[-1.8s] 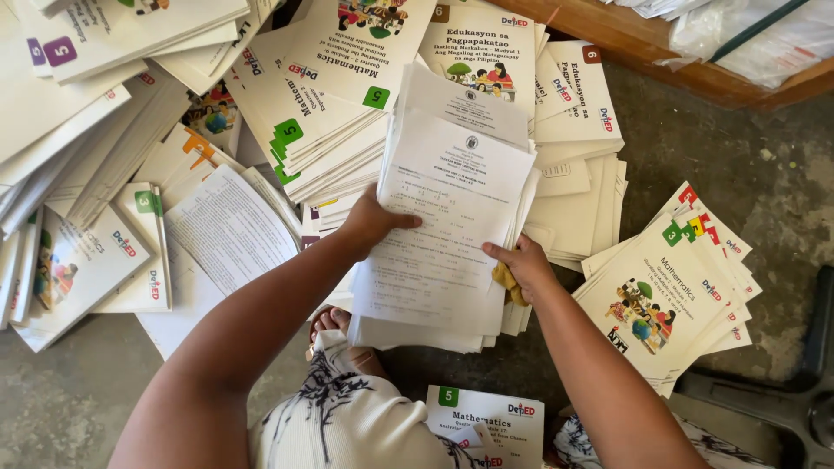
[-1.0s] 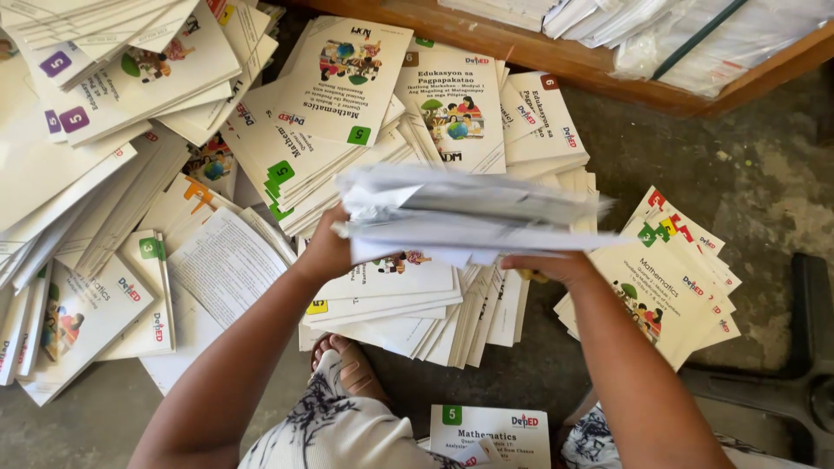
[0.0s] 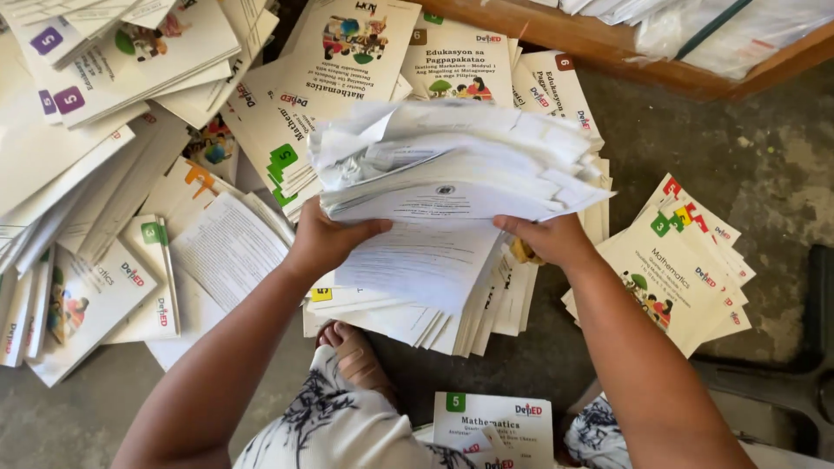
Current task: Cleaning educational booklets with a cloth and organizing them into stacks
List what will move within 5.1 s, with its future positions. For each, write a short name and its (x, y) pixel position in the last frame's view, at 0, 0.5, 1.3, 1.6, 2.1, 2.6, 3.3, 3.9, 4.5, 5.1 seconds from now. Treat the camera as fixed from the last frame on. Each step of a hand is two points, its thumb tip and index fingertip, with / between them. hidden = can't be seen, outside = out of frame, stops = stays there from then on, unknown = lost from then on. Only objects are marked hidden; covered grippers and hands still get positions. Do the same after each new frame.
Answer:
yellow cloth: (523, 250) (516, 258) (523, 239) (411, 241) (425, 239) (439, 225) (423, 259) (530, 211) (453, 186) (522, 261)
thick stack of white papers: (446, 195) (419, 226) (414, 243) (413, 240) (425, 237) (425, 237) (425, 237) (428, 246) stops
thin bunch of printed sheets: (228, 261) (228, 261) (228, 261) (228, 261) (228, 261) (228, 261) (290, 232) (432, 242) (429, 242) hidden
left hand: (398, 229)/(372, 196) (390, 213)/(361, 198) (385, 233)/(360, 218) (378, 240)/(350, 215) (325, 254)/(283, 219) (280, 330)/(282, 271) (295, 242)/(276, 193) (379, 256)/(339, 221) (384, 267)/(343, 227) (400, 229)/(353, 220)
right hand: (499, 235)/(511, 190) (479, 227)/(477, 203) (509, 221)/(518, 209) (410, 262)/(406, 257) (409, 270)/(390, 242) (422, 253)/(407, 225) (429, 247)/(419, 213) (507, 202)/(541, 178) (420, 217)/(410, 191) (478, 229)/(499, 219)

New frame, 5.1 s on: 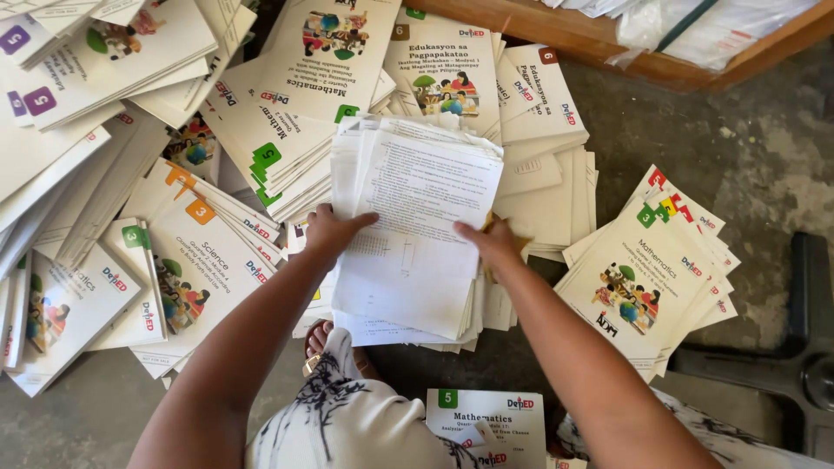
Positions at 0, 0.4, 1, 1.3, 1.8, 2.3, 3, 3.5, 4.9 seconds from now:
yellow cloth: (506, 245) (494, 257) hidden hidden hidden hidden (489, 218) (495, 229) (473, 226)
thick stack of white papers: (414, 232) (420, 235) (450, 176) (442, 256) (437, 176) (428, 223) (409, 180) (428, 184) (385, 209)
left hand: (381, 217)/(334, 209) (394, 226)/(364, 214) (386, 243)/(317, 191) (338, 244)/(350, 188) (387, 251)/(360, 223) (383, 223)/(354, 198) (378, 213)/(350, 197) (377, 232)/(342, 207) (331, 228)/(312, 229)
right hand: (461, 214)/(482, 204) (461, 229)/(470, 220) (511, 264)/(517, 220) (523, 226)/(509, 186) (466, 237)/(477, 226) (471, 223)/(469, 205) (448, 198)/(452, 182) (462, 224)/(466, 194) (438, 213)/(453, 199)

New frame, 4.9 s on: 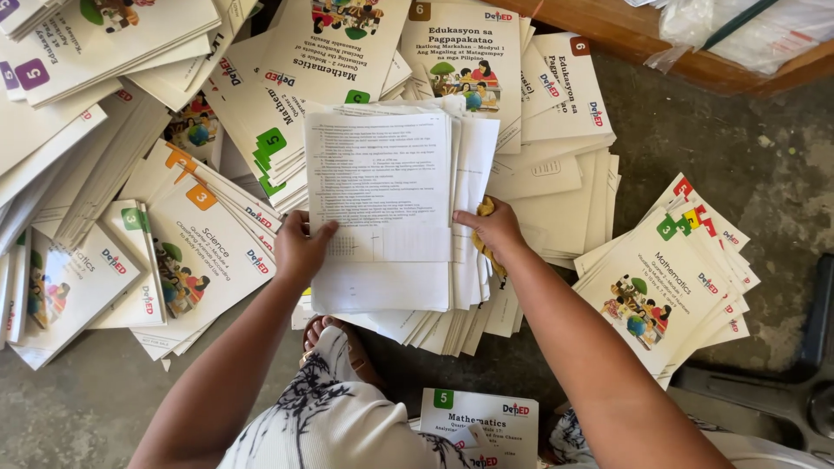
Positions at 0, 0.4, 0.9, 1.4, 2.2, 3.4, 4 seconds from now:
yellow cloth: (485, 234) (484, 233) (442, 235) (472, 255) (503, 247) hidden hidden
thick stack of white papers: (394, 208) (374, 213) (344, 214) (341, 202) (396, 208) (406, 287) (411, 283)
Araling Panlipunan 6 booklet: hidden (427, 213) (427, 213) (429, 230) (584, 181) stops
left hand: (337, 227)/(318, 226) (306, 226)/(300, 219) (289, 235)/(287, 217) (295, 227)/(300, 205) (360, 225)/(328, 207) (309, 224)/(283, 187) (319, 240)/(299, 215)
right hand: (449, 219)/(465, 204) (445, 220)/(465, 200) (429, 235)/(446, 211) (445, 224)/(452, 216) (487, 215)/(497, 211) (462, 238)/(458, 214) (450, 237)/(463, 229)

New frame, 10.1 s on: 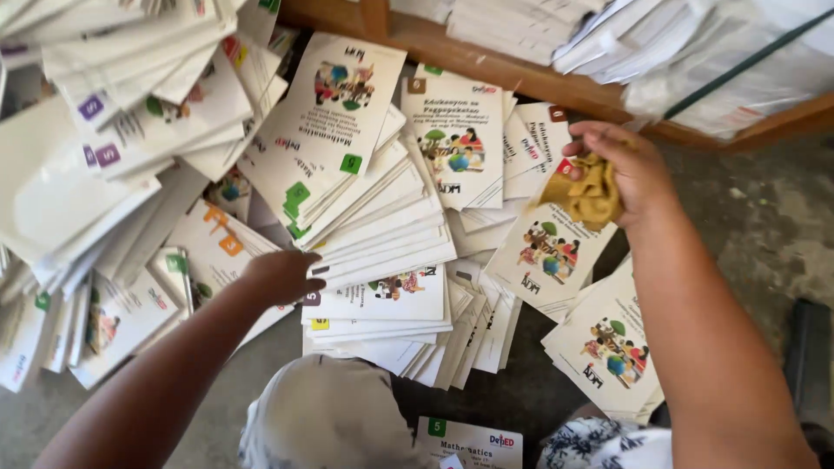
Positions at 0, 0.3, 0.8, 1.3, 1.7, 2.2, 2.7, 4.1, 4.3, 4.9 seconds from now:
yellow cloth: (586, 190) (604, 178) (451, 236) (365, 263) (337, 295) (488, 175) (377, 205) (651, 343) (665, 382) (635, 223)
Araling Panlipunan 6 booklet: (554, 245) (554, 245) (467, 230) (371, 280) (369, 278) (346, 265) (370, 264) (593, 276) (602, 315) (571, 320)
Edukasyong Pantahanan 5 booklet: (375, 292) (375, 292) (375, 292) (375, 292) (375, 292) (375, 292) (375, 292) (375, 292) (340, 321) (397, 358)
left hand: (324, 283)/(319, 257) (359, 302)/(355, 281) (427, 264)/(418, 252) (317, 315)/(331, 329) (325, 308)/(324, 316) (338, 327)/(354, 322) (357, 345)/(357, 341) (375, 354)/(381, 295) (362, 364)/(373, 302) (338, 366)/(362, 336)
right hand: (588, 138)/(578, 126) (608, 131)/(609, 130) (450, 245)/(446, 219) (361, 287)/(349, 249) (331, 332)/(315, 311) (491, 195)/(482, 185) (360, 243)/(354, 220) (615, 300)/(612, 299) (633, 341)/(649, 342) (627, 205)/(635, 206)

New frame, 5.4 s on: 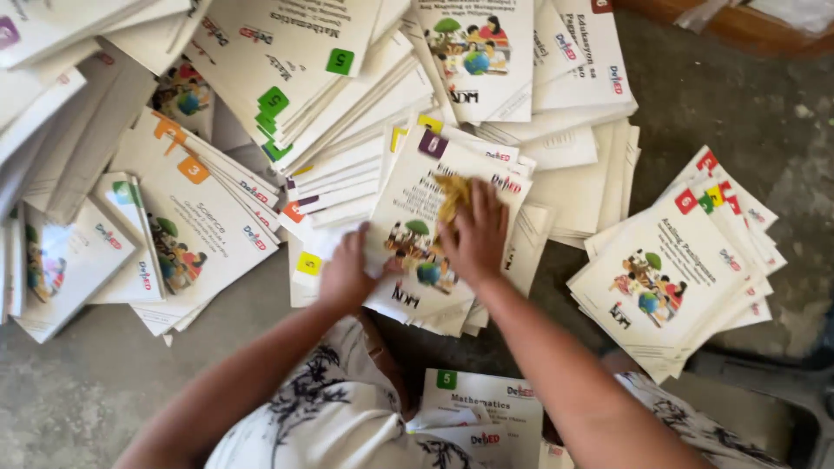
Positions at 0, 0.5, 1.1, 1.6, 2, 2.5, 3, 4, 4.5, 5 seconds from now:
yellow cloth: (456, 198) (430, 164) (698, 128) (430, 190) (416, 235) (598, 245) (705, 362) (402, 186) (636, 171) (437, 207)
Edukasyong Pantahanan 5 booklet: (440, 228) (433, 232) (484, 132) (451, 216) (450, 213) (541, 145) (670, 277) (651, 274) stops
Musika 5 booklet: hidden hidden (429, 298) (429, 298) (429, 298) (429, 298) (445, 238) (440, 231) (424, 188) (428, 207)
left hand: (392, 274)/(360, 226) (372, 254)/(360, 249) (379, 247)/(393, 229) (394, 286)/(390, 292) (393, 285)/(391, 289) (417, 216)/(423, 198) (403, 289)/(370, 240) (366, 273)/(367, 268) (360, 250)/(354, 250) (391, 302)/(401, 296)
right hand: (445, 218)/(454, 193) (410, 203)/(412, 180) (712, 142)/(714, 126) (434, 221)/(436, 183) (416, 275)/(399, 251) (660, 240)/(608, 216) (685, 314)/(696, 323) (405, 222)/(397, 197) (662, 177)/(652, 172) (437, 235)/(436, 208)

